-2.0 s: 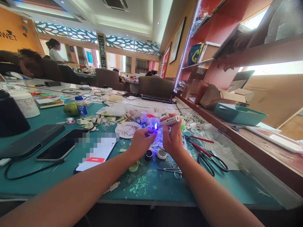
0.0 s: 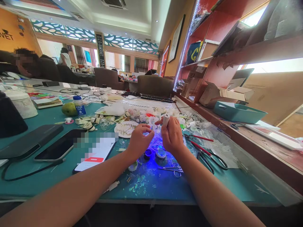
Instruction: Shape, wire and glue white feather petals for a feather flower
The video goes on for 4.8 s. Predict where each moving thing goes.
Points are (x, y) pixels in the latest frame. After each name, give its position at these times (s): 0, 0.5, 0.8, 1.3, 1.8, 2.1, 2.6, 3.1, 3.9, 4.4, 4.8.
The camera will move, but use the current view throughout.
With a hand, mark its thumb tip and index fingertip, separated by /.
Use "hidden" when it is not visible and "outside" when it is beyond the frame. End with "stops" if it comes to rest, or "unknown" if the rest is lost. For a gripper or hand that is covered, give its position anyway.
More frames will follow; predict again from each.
white UV flashlight: (165, 122) (163, 122) (169, 121) (166, 118) (169, 119) (169, 120) (166, 118) (180, 132) (199, 153) stops
white feather petal: (152, 123) (152, 124) (153, 125) (155, 126) (154, 128) (154, 130) (155, 127) (158, 127) stops
small silver scissors: (172, 169) (172, 169) (172, 169) (172, 169) (172, 169) (172, 169) (172, 169) (172, 169) (172, 169) (182, 186) (185, 193)
left hand: (154, 128)/(152, 126) (154, 128)/(152, 126) (154, 129)/(152, 128) (155, 131)/(154, 130) (156, 131)/(154, 130) (155, 132)/(154, 131) (156, 131)/(154, 129) (158, 131)/(156, 129) stops
right hand: (163, 125)/(158, 126) (161, 127)/(156, 127) (168, 123)/(162, 118) (161, 122)/(161, 119) (159, 122)/(168, 121) (158, 122)/(167, 122) (161, 125)/(166, 125) unknown

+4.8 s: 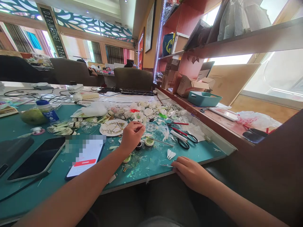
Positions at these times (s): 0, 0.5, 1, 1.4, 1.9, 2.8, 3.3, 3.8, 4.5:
white feather petal: (145, 120) (145, 121) (146, 122) (148, 123) (146, 119) (144, 103) (158, 123) (152, 120) (153, 124)
small silver scissors: (170, 166) (174, 160) (172, 155) (171, 154) (173, 154) (176, 155) (174, 147) (159, 139) (158, 138)
left hand: (145, 126)/(144, 124) (145, 126)/(144, 124) (146, 126)/(145, 125) (149, 128)/(148, 128) (146, 124)/(145, 124) (148, 116)/(148, 116) (160, 131)/(158, 132) (154, 128)/(154, 131) (156, 132)/(157, 132)
right hand: (175, 167)/(173, 171) (177, 160)/(176, 165) (175, 159)/(171, 158) (176, 160)/(167, 153) (180, 159)/(167, 150) (172, 160)/(169, 155) (169, 151)/(168, 149) (157, 145)/(155, 142) (159, 144)/(158, 146)

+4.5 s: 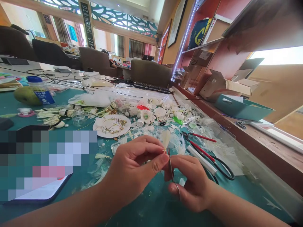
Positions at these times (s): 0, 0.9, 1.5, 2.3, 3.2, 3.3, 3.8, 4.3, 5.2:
left hand: (168, 158)/(171, 159) (169, 159)/(170, 162) (167, 158)/(173, 169) (164, 156)/(172, 167) (164, 156)/(171, 168) (164, 156)/(170, 168) (164, 156)/(171, 168) (164, 157)/(170, 170) (164, 157)/(170, 171)
right hand: (171, 189)/(169, 183) (169, 189)/(168, 181) (167, 188)/(170, 182) (166, 183)/(173, 183) (165, 183)/(170, 182) (165, 183)/(170, 182) (164, 182)/(169, 181) (164, 182)/(168, 180) (166, 184)/(168, 182)

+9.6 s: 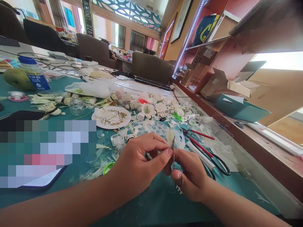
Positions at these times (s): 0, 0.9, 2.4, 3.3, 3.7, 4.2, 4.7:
left hand: (169, 150)/(173, 164) (168, 151)/(171, 159) (169, 150)/(173, 163) (170, 150)/(171, 158) (169, 150)/(170, 158) (168, 151)/(169, 161) (167, 151)/(170, 161)

